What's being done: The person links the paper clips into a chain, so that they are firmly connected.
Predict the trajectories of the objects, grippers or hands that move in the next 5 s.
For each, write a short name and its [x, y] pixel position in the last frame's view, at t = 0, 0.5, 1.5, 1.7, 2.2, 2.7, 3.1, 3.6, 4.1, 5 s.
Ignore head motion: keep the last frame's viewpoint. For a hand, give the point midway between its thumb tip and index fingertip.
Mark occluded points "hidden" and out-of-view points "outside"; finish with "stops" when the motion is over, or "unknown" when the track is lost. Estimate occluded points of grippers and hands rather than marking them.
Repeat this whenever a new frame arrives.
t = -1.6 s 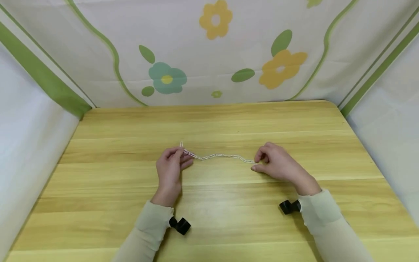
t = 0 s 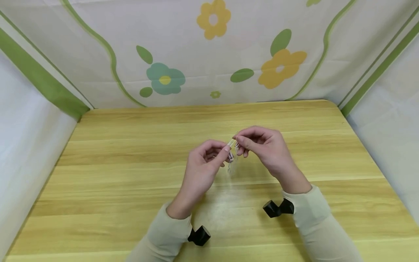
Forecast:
white paper clip chain: [230, 157] [227, 156] [224, 158] [224, 157] [226, 160] [225, 160] [224, 157] [223, 151] [224, 148] [226, 144]
left hand: [230, 149] [227, 148] [224, 150] [224, 149] [222, 152] [219, 151] [215, 143] [213, 140] stops
right hand: [236, 139] [233, 139] [229, 145] [230, 145] [237, 152] [233, 148] [231, 144] [233, 141] [238, 143] [243, 142]

